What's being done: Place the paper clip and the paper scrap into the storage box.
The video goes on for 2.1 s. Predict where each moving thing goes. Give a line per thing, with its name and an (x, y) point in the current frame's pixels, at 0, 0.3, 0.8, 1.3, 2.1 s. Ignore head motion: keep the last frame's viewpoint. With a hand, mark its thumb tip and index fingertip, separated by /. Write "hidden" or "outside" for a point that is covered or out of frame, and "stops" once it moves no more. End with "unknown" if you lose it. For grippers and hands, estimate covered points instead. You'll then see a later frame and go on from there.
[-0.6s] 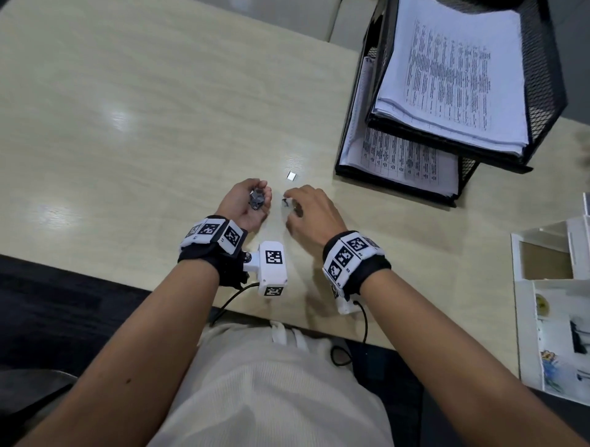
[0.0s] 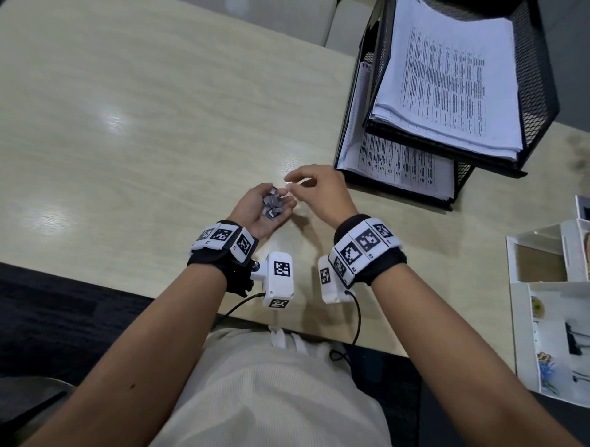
bunch of small silver metal clips: (272, 205) (259, 201) (249, 209) (440, 250) hidden
left hand: (272, 186)/(283, 192) (260, 184)/(269, 188) (252, 193)/(258, 198) (444, 233)/(458, 243) (589, 325)/(589, 343)
right hand: (291, 187)/(287, 182) (314, 200)/(305, 200) (304, 198)/(296, 200) (497, 284)/(497, 283) (564, 348)/(555, 340)

